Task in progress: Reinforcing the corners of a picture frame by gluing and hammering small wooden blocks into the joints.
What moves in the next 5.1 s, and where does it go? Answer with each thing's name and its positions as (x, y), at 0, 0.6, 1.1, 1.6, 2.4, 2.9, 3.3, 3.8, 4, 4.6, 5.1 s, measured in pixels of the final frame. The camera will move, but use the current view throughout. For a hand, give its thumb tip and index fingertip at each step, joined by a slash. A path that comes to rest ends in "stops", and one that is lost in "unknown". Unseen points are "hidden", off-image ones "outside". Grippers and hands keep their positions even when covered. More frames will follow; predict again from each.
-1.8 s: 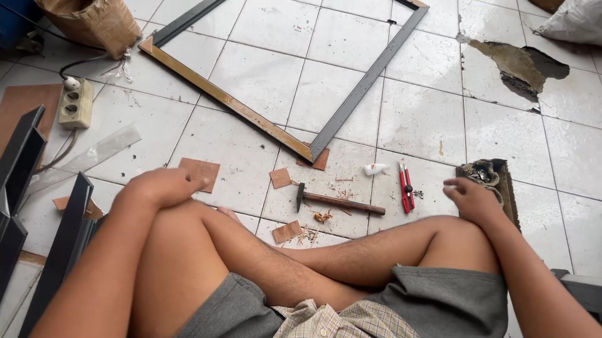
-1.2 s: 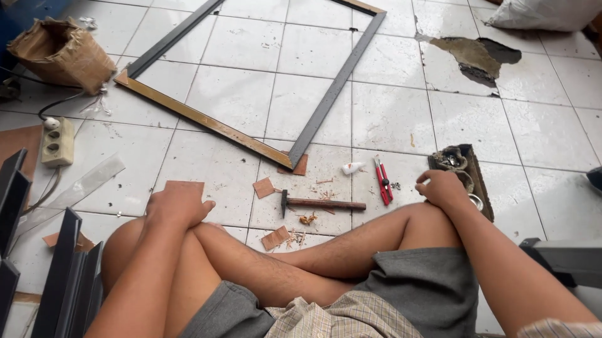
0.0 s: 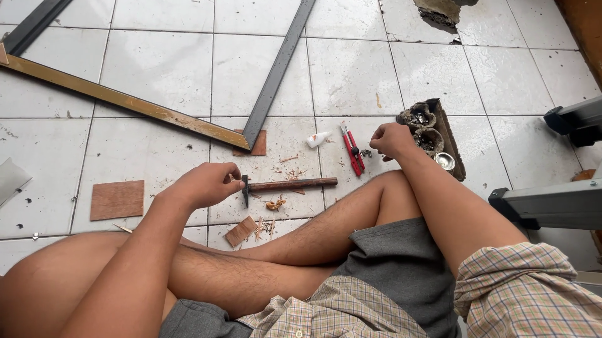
tiny metal nail: hidden (363, 154) (303, 138) (254, 137) (232, 143) (235, 145) (249, 144) (232, 138) (232, 147) stops
right hand: (374, 145)/(376, 144) (365, 149)/(369, 150) (307, 142)/(305, 139) (255, 138)/(256, 139) (236, 147)/(231, 143) (241, 144)/(237, 135) (251, 147)/(253, 145) (237, 134)/(237, 135) (238, 148)/(235, 143) (240, 147)/(237, 143) (235, 146)/(227, 135)

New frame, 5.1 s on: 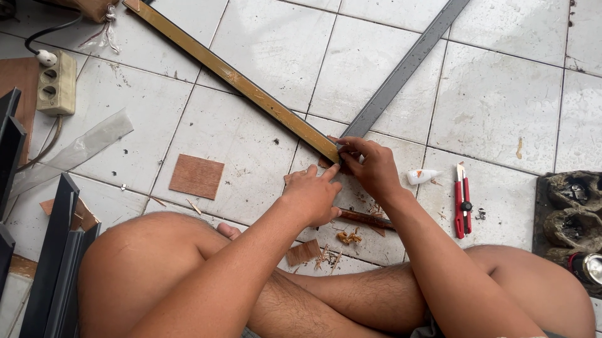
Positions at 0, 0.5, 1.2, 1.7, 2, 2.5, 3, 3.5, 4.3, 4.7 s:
tiny metal nail: (340, 153) (339, 155) (340, 157) (341, 150) (343, 152) (353, 144) (346, 145) (336, 157) stops
right hand: (344, 156)/(339, 142) (344, 159)/(342, 135) (343, 160)/(346, 131) (346, 151)/(343, 141) (348, 154)/(347, 147) (357, 147)/(354, 139) (351, 151)/(346, 141) (342, 160)/(338, 155) stops

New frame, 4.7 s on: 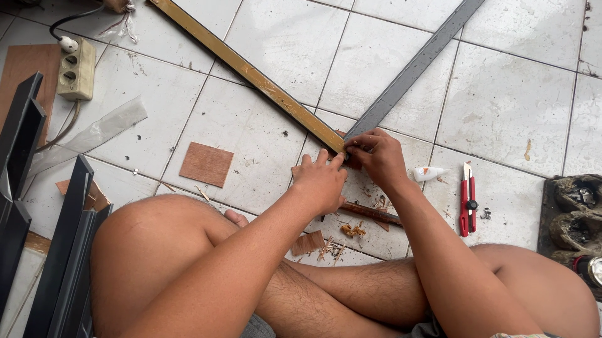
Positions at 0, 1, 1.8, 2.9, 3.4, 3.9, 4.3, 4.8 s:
small hammer with wooden handle: (362, 210) (362, 210) (379, 170) (377, 152) (361, 157) (364, 154) (373, 156) (334, 225)
left hand: (340, 199)/(337, 175) (337, 193)/(332, 175) (326, 177)/(331, 155) (329, 187)/(347, 162) (329, 187)/(347, 165) (329, 183)/(347, 161) (334, 182)/(348, 162) (315, 156)/(316, 184)
right hand: (351, 151)/(347, 144) (359, 149)/(358, 138) (376, 187)/(385, 168) (379, 175)/(382, 143) (367, 179)/(361, 148) (366, 177)/(362, 147) (376, 177)/(379, 153) (346, 227)/(338, 217)

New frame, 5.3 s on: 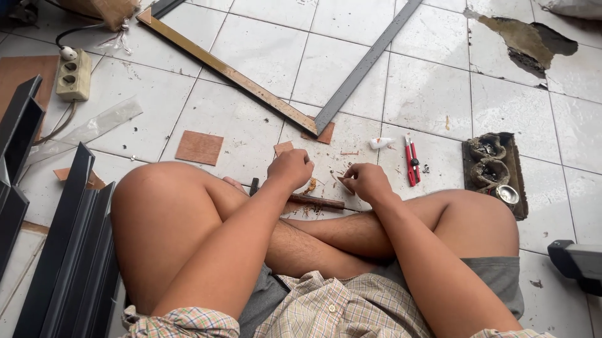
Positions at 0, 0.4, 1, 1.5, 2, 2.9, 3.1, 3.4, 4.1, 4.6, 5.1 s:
red utility knife: (412, 161) (412, 161) (407, 146) (336, 164) (334, 173) (332, 172) (332, 173) (334, 173) (329, 173) (324, 169) (354, 155)
triangular plywood piece: (346, 182) (333, 166) (310, 164) (305, 161) (310, 158) (312, 159) (311, 158) (311, 156) (311, 158) (310, 157) (320, 161)
left hand: (308, 164)/(306, 167) (328, 159)/(329, 169) (308, 157)/(308, 163) (300, 156)/(305, 162) (306, 155)/(307, 161) (307, 156)/(310, 161) (307, 155)/(310, 160) (306, 154)/(310, 160) (307, 154)/(310, 162) (306, 156)/(309, 161) (318, 157)/(319, 167)
right hand: (347, 184)/(347, 180) (344, 177)/(343, 166) (398, 150)/(409, 152) (338, 175)/(342, 170) (336, 176)/(345, 177) (334, 176)/(344, 180) (332, 175)/(344, 181) (335, 175)/(345, 179) (330, 177)/(340, 180) (323, 173)/(336, 178) (342, 157)/(347, 168)

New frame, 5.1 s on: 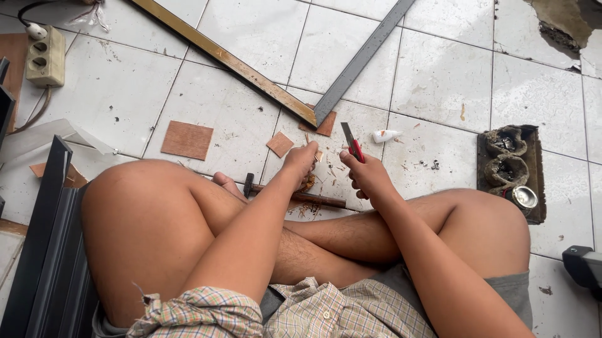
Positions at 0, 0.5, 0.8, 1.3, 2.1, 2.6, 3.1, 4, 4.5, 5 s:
red utility knife: (355, 148) (347, 152) (333, 168) (330, 172) (328, 165) (332, 175) (331, 177) (329, 164) (338, 170) (337, 168)
triangular plywood piece: (318, 155) (316, 156) (307, 155) (306, 156) (308, 162) (308, 162) (309, 161) (311, 161) (335, 149) (340, 149)
left hand: (316, 150)/(317, 161) (317, 154)/(316, 161) (300, 153)/(297, 162) (300, 153)/(301, 161) (301, 159)/(298, 166) (302, 157)/(299, 165) (302, 158)/(301, 164) (304, 156)/(299, 165) (333, 143)/(315, 157) (343, 151)/(332, 141)
right hand: (341, 154)/(347, 166) (336, 166)/(344, 174) (336, 179)/(343, 185) (333, 180)/(344, 187) (331, 175)/(341, 180) (334, 185)/(346, 192) (332, 185)/(345, 193) (333, 174)/(344, 178) (348, 141)/(342, 145) (349, 147)/(347, 150)

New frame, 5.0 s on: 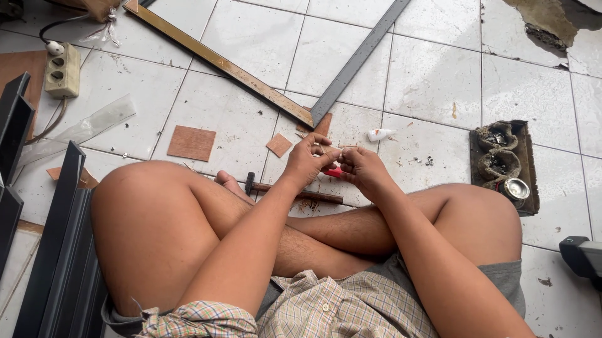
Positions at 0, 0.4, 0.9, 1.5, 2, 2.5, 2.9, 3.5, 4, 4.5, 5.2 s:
small white glue bottle: (379, 134) (379, 134) (379, 134) (379, 134) (379, 136) (372, 127) (338, 110) (337, 112) (321, 117) stops
triangular plywood piece: (336, 152) (334, 153) (339, 157) (335, 159) (317, 158) (282, 122) hidden hidden hidden hidden hidden
left hand: (338, 154)/(328, 145) (316, 145)/(313, 144) (335, 164)/(336, 160) (310, 131)/(311, 145) (317, 164)/(319, 159) (276, 125)/(281, 124) (294, 133)/(302, 115) (293, 139)/(310, 119) (276, 133)/(290, 116) (278, 135)/(291, 119) (278, 134)/(291, 121)
right hand: (344, 150)/(343, 153) (349, 152)/(348, 154) (351, 152)/(349, 155) (350, 155)/(349, 158) (378, 132)/(388, 152) (368, 127)/(372, 137) (332, 115)/(346, 112) (332, 117)/(332, 117) (315, 124)/(322, 124) (311, 122)/(318, 123) (312, 119)/(321, 123)

